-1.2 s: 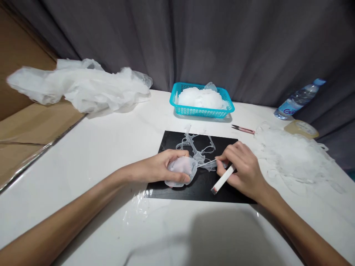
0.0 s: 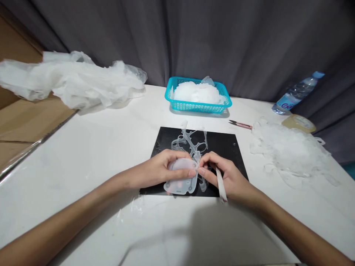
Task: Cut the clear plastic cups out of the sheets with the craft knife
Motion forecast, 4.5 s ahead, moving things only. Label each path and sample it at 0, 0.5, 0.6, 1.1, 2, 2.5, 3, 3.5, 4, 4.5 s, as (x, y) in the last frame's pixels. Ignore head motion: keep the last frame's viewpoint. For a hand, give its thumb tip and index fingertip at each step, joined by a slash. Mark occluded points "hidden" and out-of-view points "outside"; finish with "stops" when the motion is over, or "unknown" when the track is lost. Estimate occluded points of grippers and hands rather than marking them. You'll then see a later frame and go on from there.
white craft knife: (221, 184) (205, 192) (212, 177) (230, 187) (221, 212) (232, 203) (316, 131) (300, 134) (239, 171) (353, 125)
clear plastic cup: (181, 176) (176, 179) (170, 182) (187, 175) (198, 174) (199, 179) (301, 119) hidden hidden hidden
clear plastic offcut web: (192, 146) (191, 146) (191, 149) (199, 144) (202, 145) (202, 145) (202, 145) (210, 146) (235, 151) hidden
left hand: (198, 175)/(190, 176) (193, 180)/(184, 180) (189, 182)/(180, 181) (194, 177)/(194, 176) (195, 178)/(203, 171) (197, 168)/(201, 169) (195, 162)/(197, 139) (210, 149)/(205, 148) (241, 143)/(239, 145) (128, 101)/(127, 99)
right hand: (198, 169)/(199, 171) (202, 171)/(201, 173) (212, 160)/(212, 161) (208, 164)/(212, 158) (207, 173)/(205, 173) (212, 168)/(209, 170) (311, 126)/(308, 128) (306, 131)/(305, 135) (230, 147)/(226, 128) (321, 109)/(314, 97)

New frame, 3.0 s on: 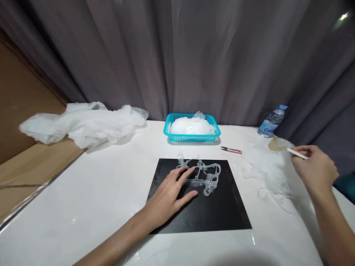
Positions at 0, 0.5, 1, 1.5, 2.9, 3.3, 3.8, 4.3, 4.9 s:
white craft knife: (297, 154) (287, 156) (233, 200) (306, 155) (245, 182) (239, 190) (227, 202) (213, 221) (206, 223)
clear plastic offcut web: (201, 174) (207, 175) (226, 180) hidden hidden hidden hidden hidden hidden
clear plastic sheet of molded cups: hidden hidden hidden hidden (116, 131) (113, 133) (115, 164) (166, 202) (169, 202)
left hand: (194, 193)/(195, 169) (208, 178)/(204, 177) (229, 174)/(230, 175) (137, 141)/(136, 139) (118, 128)/(116, 122) (106, 133)/(106, 132) (141, 168)/(138, 175) (177, 188)/(170, 178) (168, 175)/(162, 172)
right hand: (292, 150)/(291, 152) (292, 154)/(293, 157) (223, 176)/(218, 159) (281, 144)/(276, 134) (241, 170)/(238, 165) (236, 176)/(230, 170) (225, 184)/(216, 181) (197, 211)/(199, 187) (207, 196)/(196, 189)

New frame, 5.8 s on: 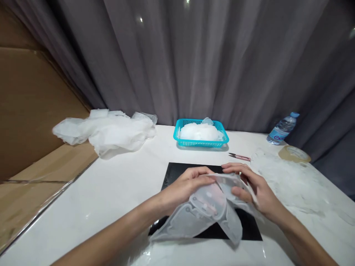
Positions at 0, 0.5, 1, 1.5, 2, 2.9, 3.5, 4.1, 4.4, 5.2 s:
white craft knife: (251, 192) (247, 178) (222, 150) (223, 160) (215, 164) (205, 168) (218, 173) (219, 187) (217, 191) (221, 206)
clear plastic sheet of molded cups: (205, 208) (208, 188) (191, 160) (193, 185) (228, 215) (207, 212) stops
left hand: (219, 177)/(219, 182) (203, 163)/(207, 169) (207, 175)/(205, 166) (187, 181)/(187, 178) (202, 243)/(222, 229) (199, 211)/(177, 224) (198, 207)/(201, 172) (197, 198)/(202, 173) (197, 199)/(203, 173) (197, 197)/(201, 167)
right hand: (232, 186)/(227, 175) (227, 169)/(226, 176) (203, 144)/(194, 156) (212, 164)/(200, 148) unknown

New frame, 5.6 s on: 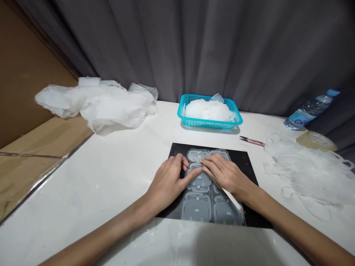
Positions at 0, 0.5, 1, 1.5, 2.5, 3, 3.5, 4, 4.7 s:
white craft knife: (227, 193) (278, 123) (256, 139) (243, 145) (239, 148) (238, 149) (238, 150) (247, 111) (242, 157)
clear plastic sheet of molded cups: (212, 195) (211, 195) (208, 194) (209, 196) (209, 196) (209, 196) (209, 196) (206, 192) (200, 185)
clear plastic cup: (197, 156) (243, 122) (214, 149) (206, 161) (204, 164) (203, 164) (203, 165) (221, 93) hidden
left hand: (201, 169)/(189, 171) (201, 173)/(187, 185) (195, 158)/(191, 174) (203, 170)/(202, 161) (196, 168)/(198, 167) (192, 166)/(197, 163) (192, 165)/(197, 161) (199, 181)/(197, 166) (193, 162)/(189, 149)
right hand: (205, 171)/(200, 162) (253, 116)/(247, 122) (228, 139)/(219, 142) (221, 149)/(213, 153) (218, 151)/(211, 155) (218, 153)/(210, 156) (217, 152)/(210, 157) (227, 98)/(221, 98) (220, 158)/(219, 159)

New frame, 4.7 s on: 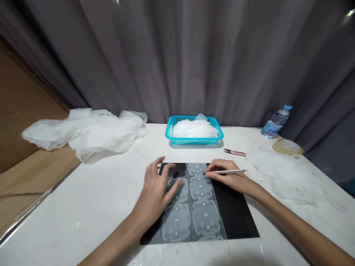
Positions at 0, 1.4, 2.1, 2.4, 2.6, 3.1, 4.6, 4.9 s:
white craft knife: (226, 171) (229, 183) (228, 193) (230, 192) (231, 196) (230, 191) (230, 194) (231, 196)
clear plastic sheet of molded cups: (190, 204) (197, 215) stops
left hand: (183, 182)/(179, 170) (208, 201)/(203, 183) (207, 201)/(205, 188) (206, 201)/(205, 190) stops
right hand: (206, 175)/(206, 175) (208, 187)/(208, 187) (210, 191)/(206, 188) (212, 189)/(210, 190) (212, 190)/(211, 191) (212, 190)/(209, 189) (210, 192)/(206, 189) (212, 192)/(208, 191)

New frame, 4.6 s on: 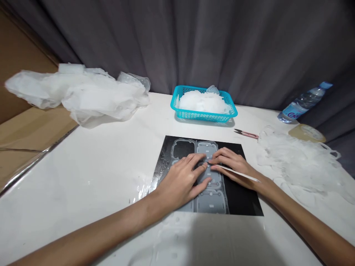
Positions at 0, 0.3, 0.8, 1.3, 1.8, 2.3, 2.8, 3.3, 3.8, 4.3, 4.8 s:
white craft knife: (236, 173) (236, 174) (234, 179) (239, 188) (273, 104) (244, 132) (260, 132) (231, 155) (246, 141) (244, 137) (243, 130)
clear plastic cup: (206, 150) (206, 150) (206, 150) (206, 150) (244, 94) (207, 161) (205, 163) (199, 153) (204, 160) (207, 161) (208, 163)
left hand: (209, 178)/(209, 167) (210, 178)/(209, 168) (209, 178)/(208, 169) (209, 177)/(209, 167) (209, 177)/(208, 168) (207, 167)/(207, 157) (204, 163)/(203, 164) (202, 155)/(193, 156) (201, 155)/(196, 163) (203, 158)/(201, 164) (208, 163)/(203, 165)
right hand: (214, 169)/(209, 166) (216, 168)/(211, 168) (213, 166)/(212, 166) (214, 166)/(208, 158) (256, 90)/(250, 100) (216, 145)/(213, 154) (228, 147)/(227, 155) (211, 168)/(225, 166) (218, 160)/(226, 168) (216, 154)/(226, 161) (215, 142)/(215, 152)

